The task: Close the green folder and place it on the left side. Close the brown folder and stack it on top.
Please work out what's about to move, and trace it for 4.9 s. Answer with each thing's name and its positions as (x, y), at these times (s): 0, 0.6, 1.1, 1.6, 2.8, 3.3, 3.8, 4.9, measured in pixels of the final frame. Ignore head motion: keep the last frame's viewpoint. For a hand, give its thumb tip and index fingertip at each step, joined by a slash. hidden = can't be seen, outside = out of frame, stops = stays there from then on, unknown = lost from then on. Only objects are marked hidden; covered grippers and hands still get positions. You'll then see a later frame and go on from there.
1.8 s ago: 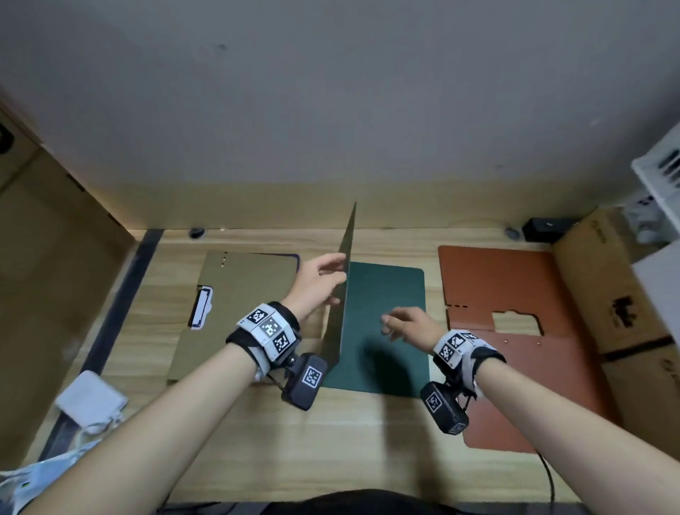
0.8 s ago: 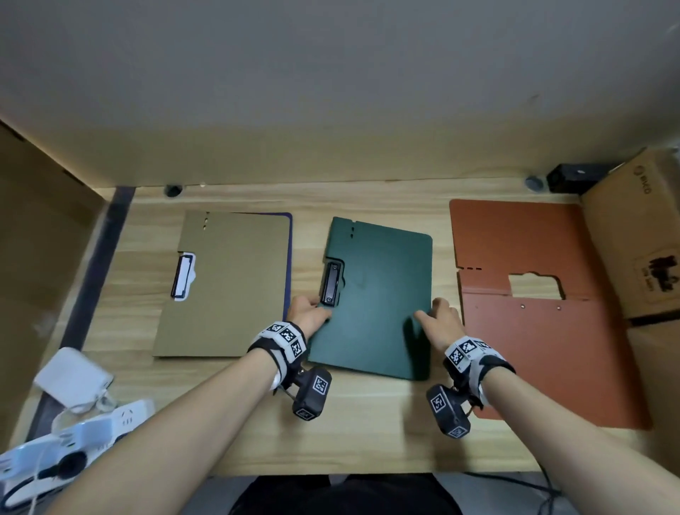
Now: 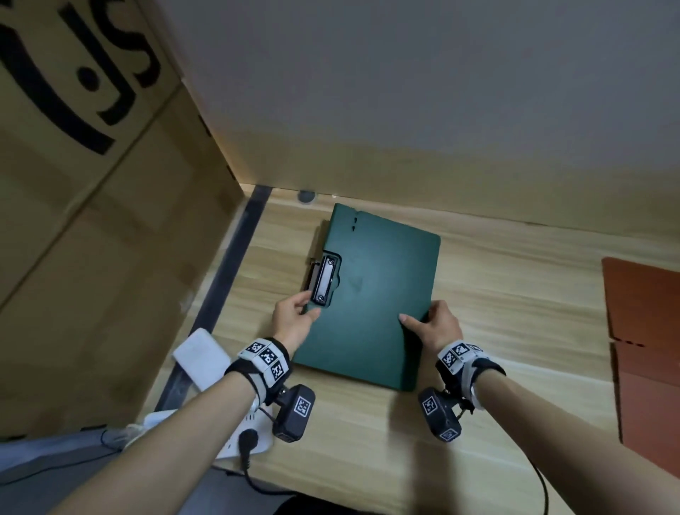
brown folder: (648, 356) (648, 356) (648, 356) outside (588, 391) (639, 363) (666, 348) (482, 365)
left hand: (318, 311)/(309, 292) (313, 314)/(302, 288) (426, 311)/(426, 287) (454, 335)/(458, 317) (483, 406)/(532, 366) (558, 372)/(557, 354) outside/(619, 260) (409, 311)/(393, 317)
right hand: (401, 319)/(424, 312) (393, 319)/(422, 304) (546, 362)/(579, 347) (604, 354)/(671, 359) (594, 489)/(586, 427) outside/(659, 405) outside (527, 358)/(523, 327)

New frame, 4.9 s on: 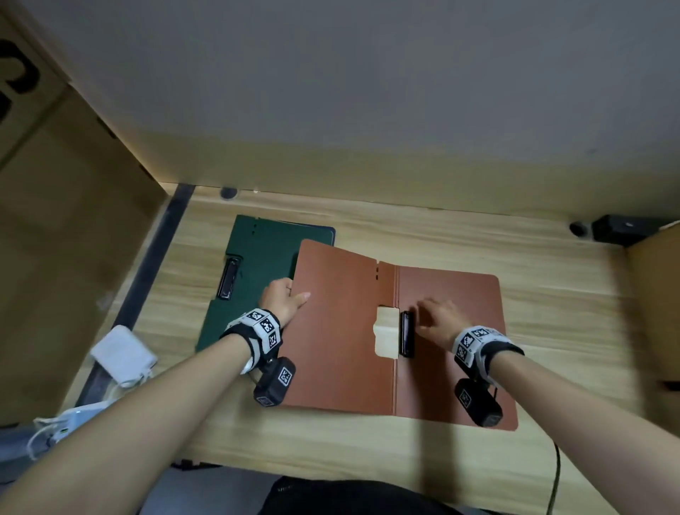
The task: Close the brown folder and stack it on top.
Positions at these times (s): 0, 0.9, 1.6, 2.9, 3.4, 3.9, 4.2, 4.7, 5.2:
green folder: (260, 271) (260, 271) (260, 271) (260, 271) (260, 271) (225, 233) (248, 242) (349, 173) (396, 234)
brown folder: (393, 338) (427, 336) (455, 350) (274, 282) (265, 286) (275, 291) (296, 301) (355, 269) (404, 274)
tan folder: hidden hidden hidden hidden hidden hidden hidden (369, 175) (397, 228)
blue folder: (334, 235) (334, 235) (334, 235) (334, 235) (334, 235) (327, 231) (340, 236) (409, 184) (411, 217)
left hand: (310, 294)/(292, 301) (375, 294)/(372, 256) (393, 351)/(391, 338) (234, 301)/(232, 287) (238, 289)/(221, 270) (261, 271)/(243, 277) (279, 282)/(259, 278) (322, 265)/(306, 238) (359, 285)/(348, 247)
right hand: (417, 327)/(417, 301) (418, 322)/(427, 306) (490, 379)/(494, 369) (320, 312)/(343, 289) (312, 313)/(335, 292) (318, 313)/(339, 298) (340, 296)/(354, 309) (408, 262)/(414, 257) (461, 271)/(463, 261)

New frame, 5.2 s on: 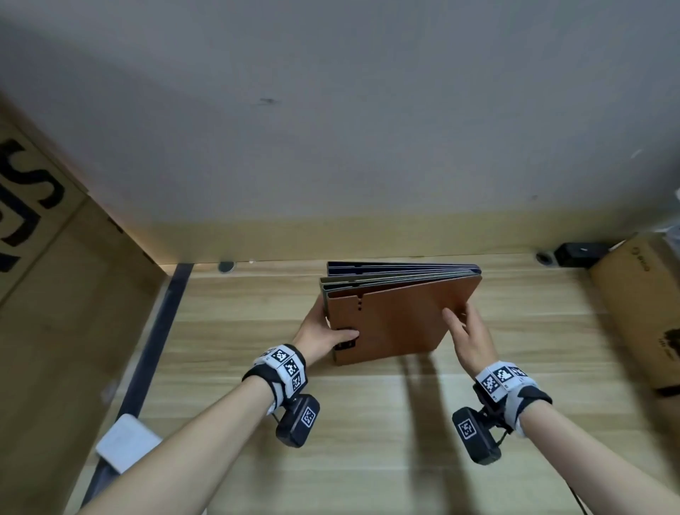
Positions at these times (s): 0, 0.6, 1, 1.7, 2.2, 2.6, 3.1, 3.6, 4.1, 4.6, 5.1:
green folder: (382, 286) (388, 279) (389, 281) (402, 280) (380, 288) (381, 276) (368, 252) hidden hidden hidden hidden
brown folder: (395, 319) (405, 322) (405, 325) (412, 326) (401, 328) (400, 323) (369, 310) (259, 324) (218, 312) (219, 311) (212, 311)
tan folder: (382, 279) (396, 275) (400, 278) (416, 283) (393, 284) (392, 279) (361, 252) hidden hidden hidden hidden
blue folder: (393, 268) (392, 264) (394, 269) (406, 276) (387, 273) (386, 265) (367, 244) hidden hidden hidden hidden
left hand: (358, 335)/(343, 302) (355, 266)/(334, 248) (343, 260)/(351, 268) (400, 297)/(383, 281) (370, 342)/(339, 290) (351, 344)/(341, 325) (321, 332)/(312, 313) (219, 311)/(210, 307) (177, 299)/(177, 301) (175, 302)/(178, 309) (172, 301)/(167, 293)
right hand: (444, 309)/(444, 300) (471, 255)/(464, 269) (468, 267)/(459, 274) (480, 276)/(462, 278) (439, 322)/(445, 304) (433, 331)/(438, 320) (402, 315)/(409, 306) (289, 311)/(304, 318) (240, 316)/(262, 310) (243, 313)/(267, 306) (270, 304)/(287, 298)

